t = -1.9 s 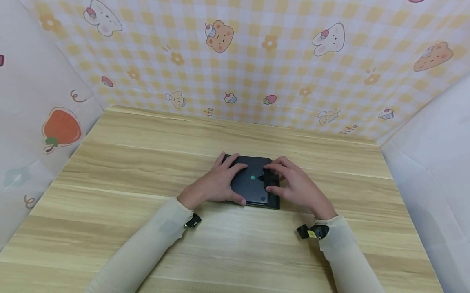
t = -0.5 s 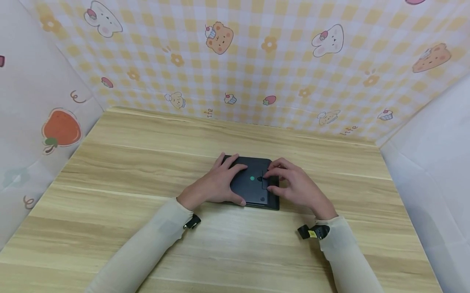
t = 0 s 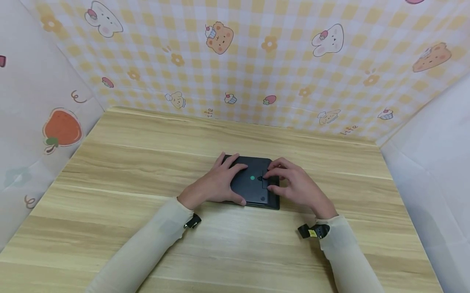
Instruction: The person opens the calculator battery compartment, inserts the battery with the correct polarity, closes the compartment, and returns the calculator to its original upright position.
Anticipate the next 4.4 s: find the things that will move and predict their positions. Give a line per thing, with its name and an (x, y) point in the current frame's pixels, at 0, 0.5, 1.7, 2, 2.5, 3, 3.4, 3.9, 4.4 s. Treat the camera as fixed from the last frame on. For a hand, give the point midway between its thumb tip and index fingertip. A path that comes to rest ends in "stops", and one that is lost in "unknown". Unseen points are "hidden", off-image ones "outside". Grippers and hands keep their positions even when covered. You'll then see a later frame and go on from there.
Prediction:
right hand: (265, 184) (265, 184) (265, 184) (265, 184) (265, 183) (266, 178) (276, 169) stops

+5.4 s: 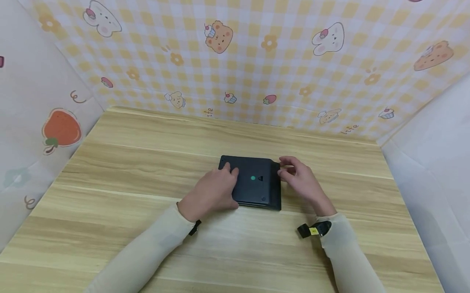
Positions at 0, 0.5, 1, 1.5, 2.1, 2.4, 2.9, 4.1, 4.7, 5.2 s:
black and gray desktop calculator: (251, 181) (252, 183) (256, 180) (259, 175) (263, 170) (263, 166) (264, 158) (265, 150) (263, 149) (261, 151)
black battery cover: (269, 179) (270, 180) (274, 176) (278, 169) (281, 163) (282, 160) hidden hidden hidden hidden
left hand: (234, 188) (235, 191) (236, 187) (237, 184) (240, 182) (242, 177) (238, 165) (235, 154) (231, 150) (230, 152)
right hand: (278, 165) (280, 167) (284, 165) (287, 165) (294, 161) (297, 159) (296, 157) (298, 147) (277, 161) (277, 163)

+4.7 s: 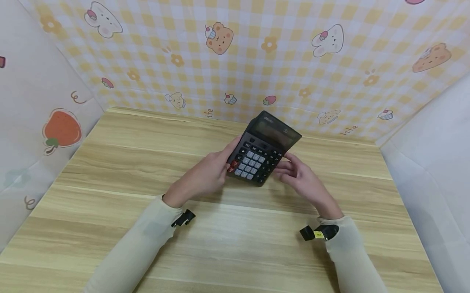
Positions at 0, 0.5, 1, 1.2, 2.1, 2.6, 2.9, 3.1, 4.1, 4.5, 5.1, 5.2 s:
black and gray desktop calculator: (263, 150) (261, 152) (261, 158) (261, 160) (259, 169) stops
left hand: (231, 151) (230, 152) (231, 159) (231, 162) (231, 171) (231, 171) (231, 171) (231, 170) (236, 169) stops

